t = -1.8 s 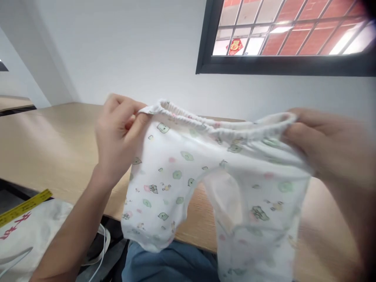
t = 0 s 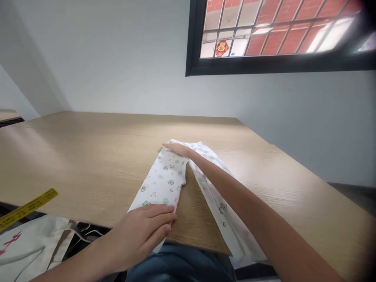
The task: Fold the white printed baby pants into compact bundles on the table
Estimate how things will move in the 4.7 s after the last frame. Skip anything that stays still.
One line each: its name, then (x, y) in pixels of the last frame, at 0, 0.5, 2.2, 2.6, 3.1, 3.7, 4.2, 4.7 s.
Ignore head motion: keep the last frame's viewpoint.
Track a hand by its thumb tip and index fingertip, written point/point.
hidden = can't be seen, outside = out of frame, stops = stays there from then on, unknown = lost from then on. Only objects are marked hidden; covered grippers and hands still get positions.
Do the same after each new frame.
white printed baby pants: (183, 174) (183, 174) (161, 193) (186, 195) (190, 193) (189, 195) (188, 186) (185, 216)
left hand: (169, 226)/(180, 217) (227, 173)/(225, 175) (128, 219)/(137, 211) (165, 225)/(174, 230) (193, 203)/(199, 186) (168, 241)/(192, 240) (171, 224)/(182, 222) (168, 226)/(175, 221)

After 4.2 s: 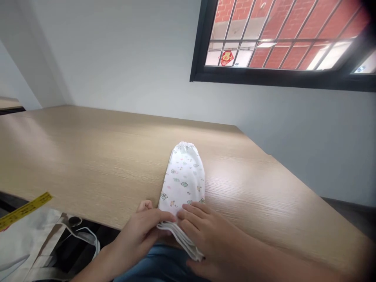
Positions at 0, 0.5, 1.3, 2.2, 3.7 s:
white printed baby pants: (184, 188) (180, 215) (181, 200) (178, 201) (186, 193)
left hand: (164, 225)/(175, 223) (161, 225)/(169, 220) (188, 184)/(202, 174) (160, 243)/(176, 199) (163, 186)/(164, 171)

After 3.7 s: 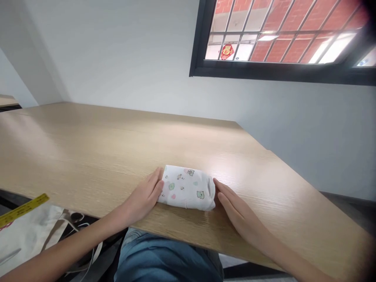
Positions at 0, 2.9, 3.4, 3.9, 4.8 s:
white printed baby pants: (187, 188) hidden (293, 229) (197, 153) (192, 174)

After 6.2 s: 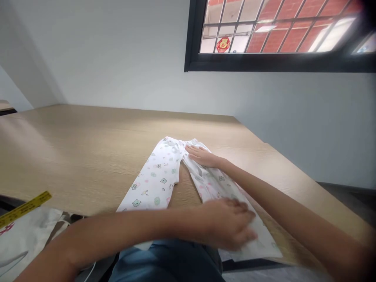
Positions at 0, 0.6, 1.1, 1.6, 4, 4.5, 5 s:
white printed baby pants: (191, 172) (189, 171) (186, 171) (148, 192) (155, 204) (176, 189) (170, 188)
left hand: (256, 233)/(251, 212) (282, 253)/(276, 250) (252, 227)/(256, 227) (116, 212)/(129, 206) (163, 228)/(181, 220) (172, 155)/(178, 156) (185, 172)/(198, 170)
right hand: (189, 155)/(184, 148) (203, 148)/(200, 141) (205, 145)/(200, 141) (159, 143)/(156, 140) (193, 234)/(188, 228) (187, 159)/(185, 160) (171, 210)/(157, 193)

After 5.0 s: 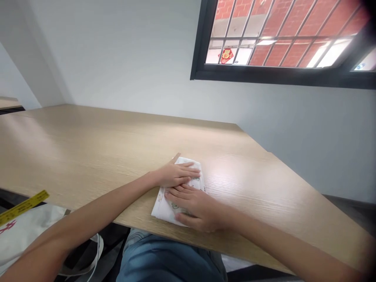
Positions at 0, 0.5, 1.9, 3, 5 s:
left hand: (192, 177)/(204, 176) (179, 159)/(185, 150) (184, 190)/(191, 177) (164, 199)/(164, 195) unknown
right hand: (179, 215)/(165, 197) (186, 257)/(158, 251) (199, 201)/(184, 180) (200, 175)/(199, 172) unknown

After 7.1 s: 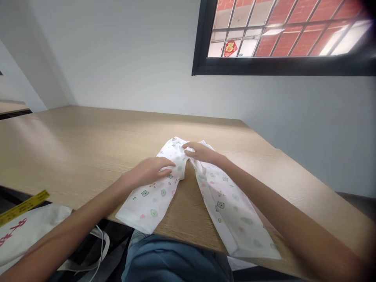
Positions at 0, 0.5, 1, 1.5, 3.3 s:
white printed baby pants: (199, 174) (184, 175) (184, 175) (201, 177) (188, 193)
left hand: (171, 167)/(176, 165) (158, 274)/(173, 220) (213, 183)/(215, 177) outside/(279, 263) (170, 210)/(176, 220)
right hand: (186, 152)/(182, 150) (167, 150)/(164, 149) (201, 149)/(194, 152) (197, 153)/(191, 149) (185, 152)/(181, 152)

